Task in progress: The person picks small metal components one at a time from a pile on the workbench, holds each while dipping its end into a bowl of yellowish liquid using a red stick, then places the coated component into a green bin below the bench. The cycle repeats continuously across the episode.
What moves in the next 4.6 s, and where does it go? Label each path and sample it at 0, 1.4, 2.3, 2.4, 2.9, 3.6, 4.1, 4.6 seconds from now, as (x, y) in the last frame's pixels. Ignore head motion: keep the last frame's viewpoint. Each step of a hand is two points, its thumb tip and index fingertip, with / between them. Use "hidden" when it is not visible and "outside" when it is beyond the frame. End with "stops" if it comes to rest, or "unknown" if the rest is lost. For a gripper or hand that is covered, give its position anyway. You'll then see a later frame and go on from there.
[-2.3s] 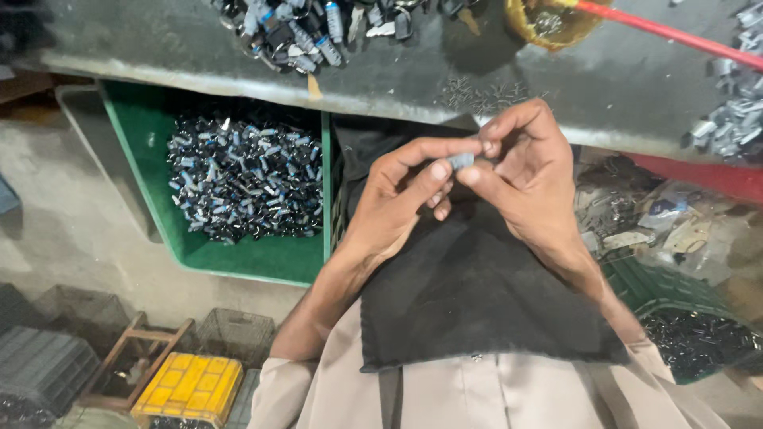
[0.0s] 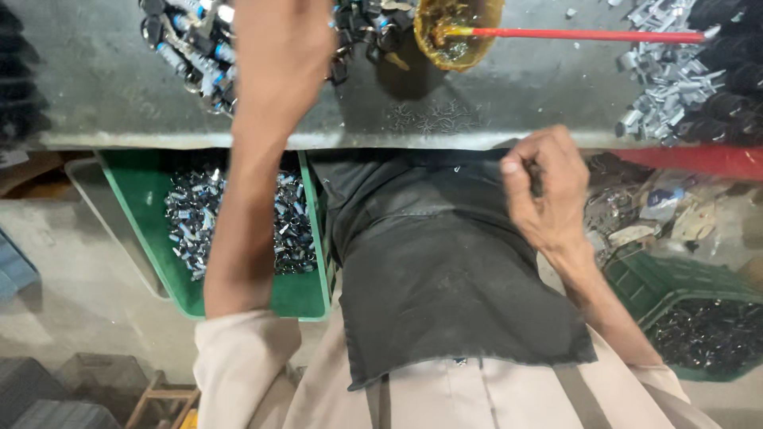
red-handled brush: (575, 35) (575, 35) (593, 53) (588, 47) (570, 41) stops
gray lock cylinder with keys: hidden (417, 160) (427, 64) (427, 70) hidden hidden hidden hidden
gray lock cylinder with keys: hidden hidden hidden hidden hidden (378, 118) (423, 150) (432, 174)
left hand: outside (409, 172)/(424, 149) (398, 83)/(426, 72) (395, 91)/(422, 75) (227, 182)/(222, 159) (374, 134)/(380, 106) (411, 166)/(424, 144) (413, 183)/(431, 161)
right hand: (505, 159)/(516, 162) (428, 166)/(446, 158) (635, 54)/(637, 50) (635, 37)/(638, 24) (496, 156)/(491, 127) (462, 164)/(469, 156) (435, 161)/(454, 157) (450, 173)/(466, 132)

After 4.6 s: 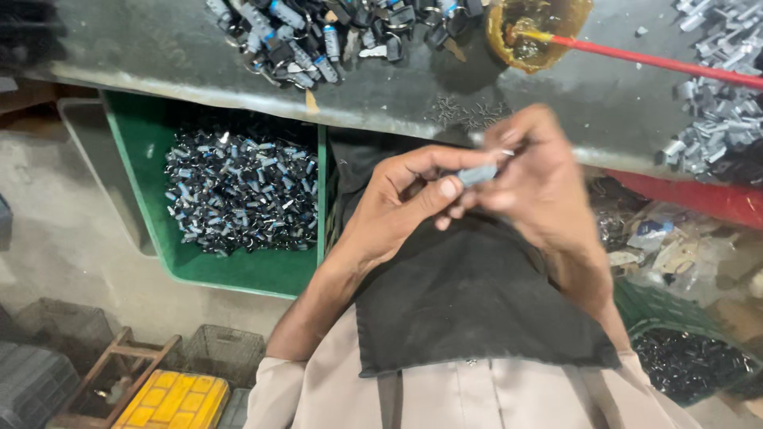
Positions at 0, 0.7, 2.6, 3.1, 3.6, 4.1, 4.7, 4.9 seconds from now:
red-handled brush: (653, 61) (656, 30) (661, 45) stops
gray lock cylinder with keys: (475, 175) (487, 72) hidden hidden hidden hidden hidden hidden
gray lock cylinder with keys: hidden hidden (440, 23) (459, 158) (433, 165) (417, 89) (449, 145) (454, 144)
left hand: (455, 182)/(474, 162) (464, 86)/(479, 76) (407, 32)/outside (448, 147)/(465, 164) (466, 170)/(462, 171) (431, 90)/(417, 84) (441, 157)/(452, 136) (444, 161)/(454, 139)
right hand: (495, 178)/(518, 138) (655, 40)/(656, 32) (547, 161)/(551, 153) (517, 168)/(537, 161) (471, 182)/(482, 172) (454, 114)/(468, 106) (462, 160)/(478, 151) (466, 156)/(482, 149)

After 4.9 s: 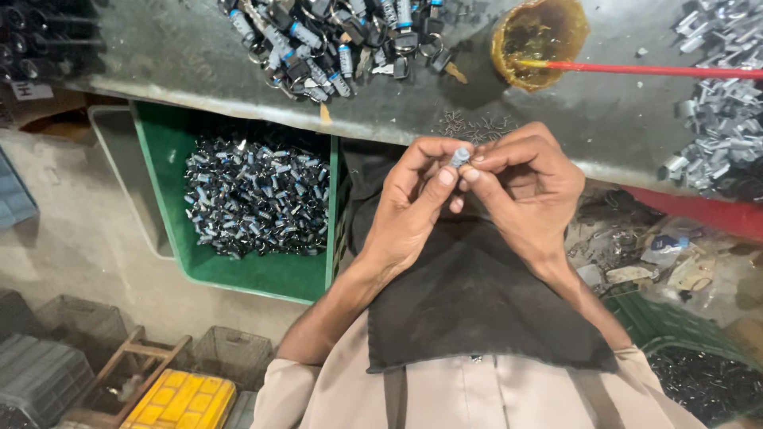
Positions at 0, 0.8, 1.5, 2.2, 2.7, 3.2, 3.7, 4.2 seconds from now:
red-handled brush: (650, 69) (657, 87) (651, 94) (651, 94) (651, 94) (651, 94) (651, 94) (668, 99)
gray lock cylinder with keys: (459, 157) (490, 79) (385, 182) hidden hidden hidden hidden hidden
gray lock cylinder with keys: hidden hidden hidden hidden (402, 99) (459, 156) (476, 160) (499, 77)
left hand: (449, 173)/(460, 153) (466, 92)/(484, 85) (382, 191)/(400, 168) unknown
right hand: (471, 169)/(486, 163) (666, 93)/(668, 87) (512, 166)/(513, 136) (416, 163)/(418, 118) (457, 162)/(462, 151) (470, 168)/(485, 162) (546, 154)/(577, 112) (699, 101)/(691, 97)

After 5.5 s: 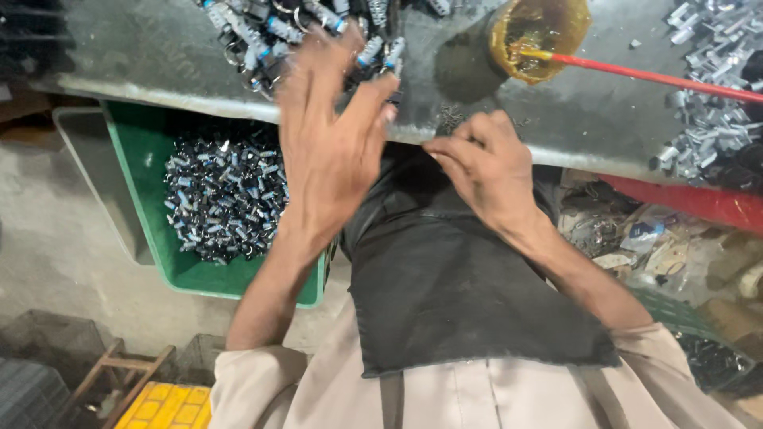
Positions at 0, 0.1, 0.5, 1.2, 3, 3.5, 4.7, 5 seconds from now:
red-handled brush: (646, 76) (646, 76) (646, 76) (646, 76) (646, 76) (646, 76) (654, 95) (640, 79)
gray lock cylinder with keys: hidden hidden hidden hidden (438, 5) (455, 148) (488, 77) (453, 122)
left hand: (385, 119)/(387, 98) (409, 147)/(409, 127) (396, 137)/(398, 131) (408, 144)/(413, 137) (434, 13)/(444, 9) (442, 160)/(452, 137) (461, 89)/(485, 80) (423, 130)/(457, 119)
right hand: (436, 157)/(432, 140) (441, 159)/(442, 146) (457, 145)/(459, 131) (447, 155)/(427, 132) (487, 159)/(499, 156) (463, 164)/(481, 162) (693, 95)/(682, 94) (568, 121)/(568, 99)

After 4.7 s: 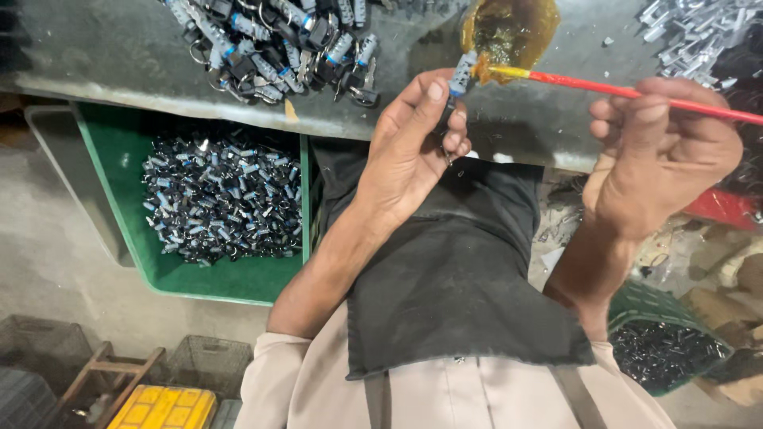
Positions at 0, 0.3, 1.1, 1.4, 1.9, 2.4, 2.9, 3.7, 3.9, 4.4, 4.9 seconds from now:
red-handled brush: (626, 93) (610, 77) (610, 77) (610, 77) (610, 77) (610, 77) (610, 77) (610, 77) (610, 77) (596, 79) (636, 88)
gray lock cylinder with keys: (461, 75) (426, 122) hidden hidden hidden hidden hidden hidden hidden hidden hidden
gray lock cylinder with keys: (366, 51) (366, 51) (327, 78) (308, 91) (386, 164) (398, 128) (379, 139) (420, 151) (425, 155) (455, 93) (464, 78)
left hand: (434, 87)/(458, 78) (395, 130)/(430, 118) (380, 51)/(371, 40) (296, 92)/(318, 91) (422, 168)/(424, 168) (411, 123)/(399, 123) (375, 131)/(412, 140) (410, 158)/(422, 146) (412, 158)/(431, 147) (433, 107)/(446, 97) (433, 90)/(456, 84)
right hand: (663, 93)/(654, 92) (542, 119)/(542, 98) (418, 152)/(416, 142) (433, 158)/(439, 148) (436, 173)/(448, 162) (423, 134)/(433, 128) (440, 144)/(453, 143) (433, 163)/(446, 154) (431, 167)/(450, 150) (587, 84)/(603, 74) (640, 90)/(635, 82)

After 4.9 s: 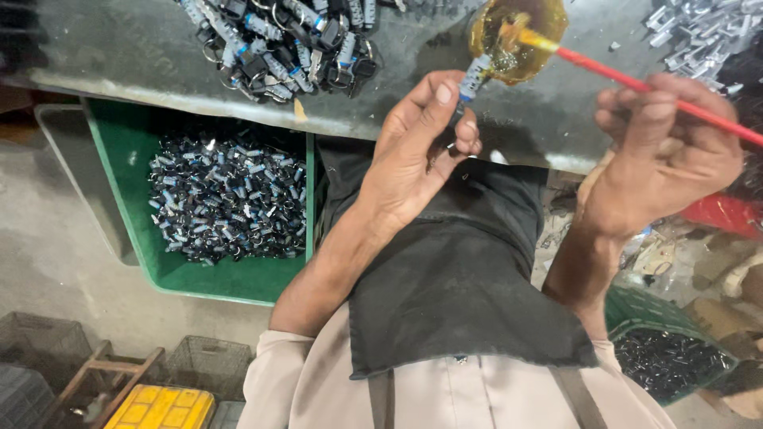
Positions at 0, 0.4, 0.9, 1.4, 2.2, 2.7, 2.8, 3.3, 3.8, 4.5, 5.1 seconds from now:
red-handled brush: (644, 91) (600, 96) (600, 96) (600, 96) (600, 96) (605, 90) (622, 89) (622, 92) (609, 85) stops
gray lock cylinder with keys: (473, 80) (338, 190) hidden hidden hidden hidden hidden hidden hidden hidden hidden
gray lock cylinder with keys: hidden hidden hidden (350, 114) (430, 157) (465, 102) (469, 81) (467, 99) hidden hidden hidden
gray lock cylinder with keys: hidden hidden hidden (392, 87) (392, 87) (392, 87) (392, 87) (392, 87) (392, 87) (391, 113) (412, 145)
left hand: (443, 91)/(465, 86) (333, 188)/(339, 172) (373, 75)/(352, 45) (334, 118)/(370, 124) (416, 154)/(445, 145) (443, 114)/(455, 108) (443, 94)/(459, 84) (452, 98)/(472, 80) (380, 121)/(371, 88) (379, 119)/(372, 92) (403, 153)/(416, 132)
right hand: (647, 93)/(643, 86) (444, 167)/(443, 135) (412, 155)/(411, 145) (453, 150)/(462, 153) (445, 167)/(458, 159) (598, 93)/(608, 83) (624, 90)/(630, 81) (635, 94)/(623, 82) (422, 159)/(419, 132) (411, 159)/(418, 148) (441, 156)/(449, 146)

